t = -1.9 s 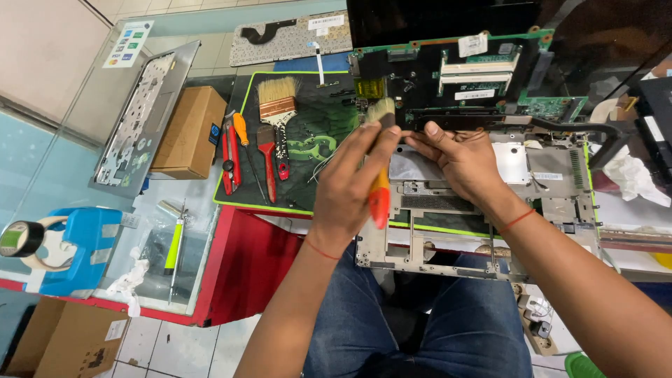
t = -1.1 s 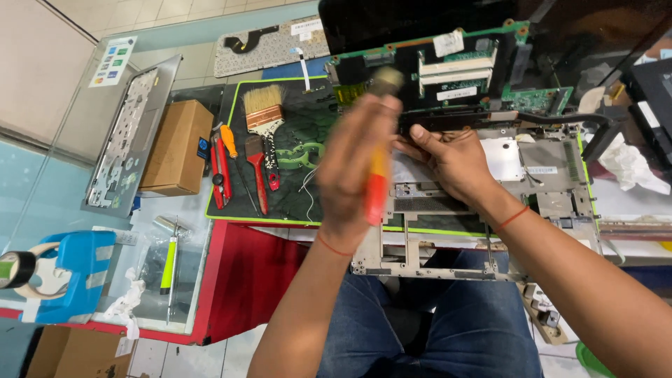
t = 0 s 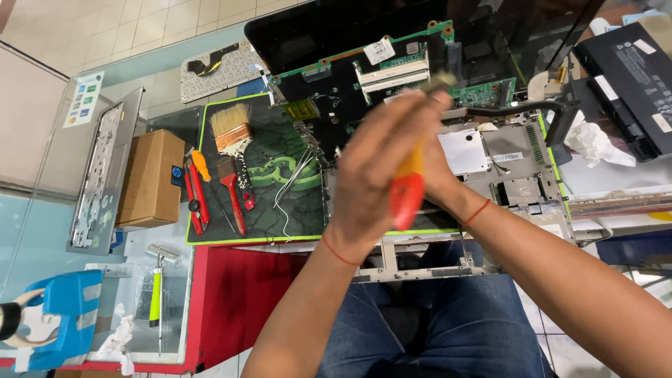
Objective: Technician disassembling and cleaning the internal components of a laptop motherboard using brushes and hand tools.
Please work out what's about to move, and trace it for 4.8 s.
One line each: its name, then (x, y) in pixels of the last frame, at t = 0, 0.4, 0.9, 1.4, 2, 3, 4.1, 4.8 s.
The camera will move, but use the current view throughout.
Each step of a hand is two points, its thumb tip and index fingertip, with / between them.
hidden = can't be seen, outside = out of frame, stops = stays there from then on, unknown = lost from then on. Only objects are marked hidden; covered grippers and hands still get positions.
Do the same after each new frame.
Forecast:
paintbrush with red-tipped yellow wooden handle: (418, 152) (413, 138) (392, 117) (422, 176) (389, 184) (445, 180) (294, 148) (394, 131)
green and black laptop motherboard: (378, 89) (379, 90) (371, 87) (382, 84) (391, 83) (401, 77) (399, 86) (382, 80)
left hand: (437, 157)/(441, 101) (428, 144)/(438, 107) (425, 107)/(420, 73) (422, 183)/(439, 139) (396, 200)/(397, 141) (432, 167)/(459, 149) (306, 124)/(296, 97) (394, 110)/(390, 77)
right hand: (391, 132)/(392, 150) (426, 134)/(429, 149) (417, 133)/(425, 151) (372, 144)/(386, 159) (383, 148)/(409, 158) (410, 141)/(424, 124) (371, 135)/(372, 143) (382, 132)/(384, 134)

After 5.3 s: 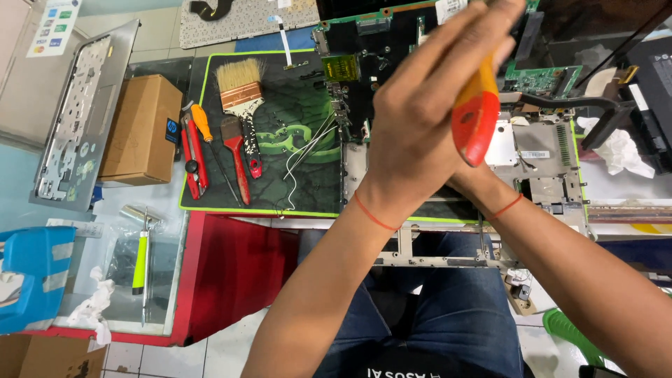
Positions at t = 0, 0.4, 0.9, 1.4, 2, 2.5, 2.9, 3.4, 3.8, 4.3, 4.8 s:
paintbrush with red-tipped yellow wooden handle: (480, 79) (524, 138) (363, 158) (355, 165) (413, 199) (424, 189) (449, 197) (167, 193) (159, 267) (164, 246) (164, 246)
green and black laptop motherboard: (425, 58) (448, 61) (450, 60) (451, 69) (448, 95) (455, 94) (437, 92) (446, 93) (416, 91) (443, 92) (435, 108)
left hand: (496, 61)/(520, 16) (492, 134)/(537, 87) (368, 156)/(370, 134) (366, 165)/(368, 145) (413, 206)/(422, 195) (402, 192)/(426, 182) (430, 210)/(458, 187) (225, 197)/(200, 198) (154, 258)/(149, 260) (195, 230)/(187, 222) (375, 139)/(365, 114)
right hand: (422, 111)/(428, 123) (407, 111)/(418, 131) (407, 112)/(403, 120) (409, 114)/(405, 121) (411, 118)/(427, 130) (408, 114)/(423, 135) (404, 117)/(421, 136) (407, 120)/(415, 126) (423, 113)/(436, 116) (420, 117)/(422, 118) (422, 134)/(416, 122)

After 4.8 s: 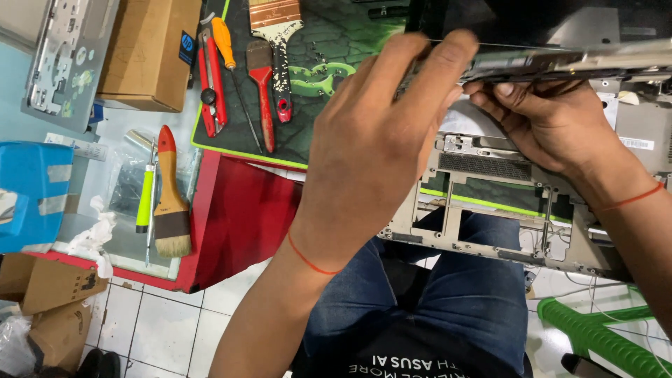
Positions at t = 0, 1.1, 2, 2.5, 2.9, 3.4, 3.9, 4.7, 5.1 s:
green and black laptop motherboard: (546, 53) (496, 179) (477, 170) (479, 176) (477, 172) (489, 169) (488, 165) (476, 171) (476, 176)
left hand: (463, 84)/(467, 41) (409, 209)/(400, 222) (414, 215)/(400, 232) (413, 218)/(404, 230) (410, 211)/(402, 227) (417, 207)/(404, 223) (432, 231)/(415, 202) (373, 230)/(375, 208) (372, 229)/(375, 210)

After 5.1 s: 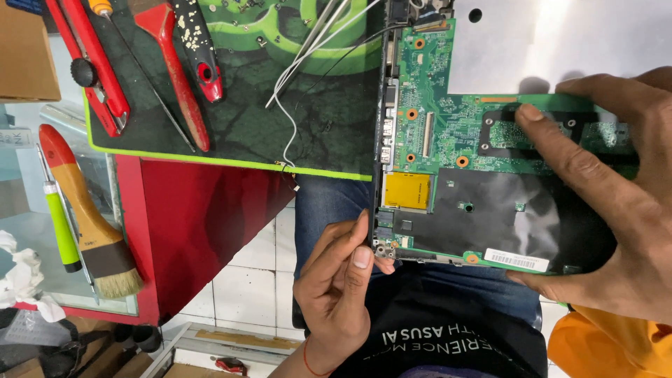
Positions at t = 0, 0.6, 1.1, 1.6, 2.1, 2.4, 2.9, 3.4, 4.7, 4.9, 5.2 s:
green and black laptop motherboard: (514, 170) (516, 170) (524, 166) (515, 171) (519, 168) (525, 167) (536, 156) (533, 155) stops
left hand: (362, 253)/(365, 219) (364, 254)/(359, 216) (366, 251)/(361, 214) (381, 253)/(368, 215) (386, 249)/(366, 200) (386, 248)/(367, 196) (382, 174)/(362, 105) (373, 93)/(358, 25) (371, 89)/(372, 38) stops
right hand: (507, 274)/(528, 102) (515, 262)/(530, 103) (508, 269)/(534, 88) (496, 288)/(518, 104) (517, 277)/(529, 99) (524, 269)/(529, 89) (530, 265)/(523, 91) (517, 264)/(520, 101) (514, 271)/(524, 95) stops

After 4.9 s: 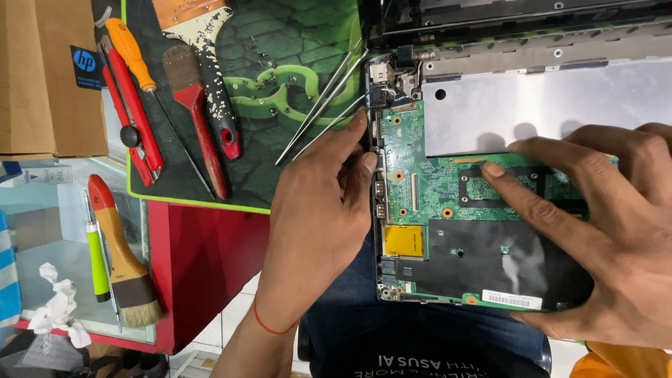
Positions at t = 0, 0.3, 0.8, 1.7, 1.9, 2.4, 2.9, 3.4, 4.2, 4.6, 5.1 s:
green and black laptop motherboard: (502, 217) (502, 214) (507, 214) (495, 214) (495, 213) (493, 214) (487, 215) (488, 216) (476, 224) (481, 223) (490, 230)
left hand: (366, 159)/(367, 117) (365, 161)/(366, 118) (370, 163)/(370, 120) (363, 171)/(372, 116) (359, 187)/(371, 128) (367, 188)/(373, 129) (362, 212)/(363, 168) (392, 287)/(366, 236) (380, 295)/(367, 238) (386, 307)/(368, 250) (392, 258)/(377, 182)
right hand: (502, 318)/(493, 166) (500, 318)/(491, 168) (494, 317)/(490, 166) (496, 312)/(489, 165) (500, 313)/(489, 166) (498, 309)/(485, 166) (498, 312)/(482, 168) (479, 344)/(448, 194) (449, 324)/(418, 208) (446, 316)/(417, 203) (462, 329)/(430, 211)

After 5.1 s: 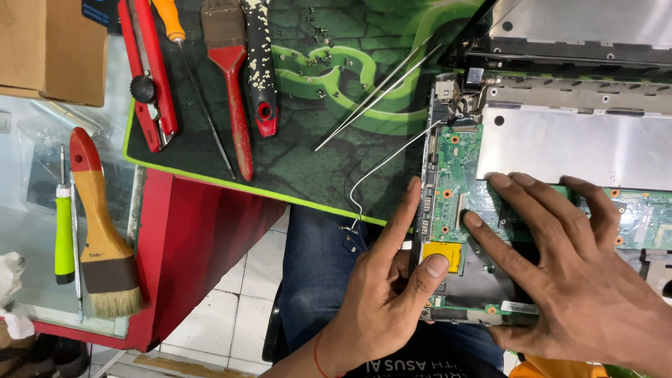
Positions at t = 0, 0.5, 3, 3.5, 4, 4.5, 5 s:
green and black laptop motherboard: (536, 242) (532, 241) (552, 246) (535, 253) (537, 246) (534, 249) (533, 249)
left hand: (440, 260)/(417, 182) (425, 227)/(420, 168) (432, 219)/(414, 170) (424, 221)/(413, 170) (419, 224)/(409, 169) (423, 226)/(409, 167) (427, 230)/(416, 171)
right hand: (482, 335)/(470, 217) (525, 343)/(553, 186) (593, 237)/(554, 169) (554, 237)/(540, 173) (555, 329)/(545, 168) (549, 348)/(538, 175) (538, 335)/(533, 180)

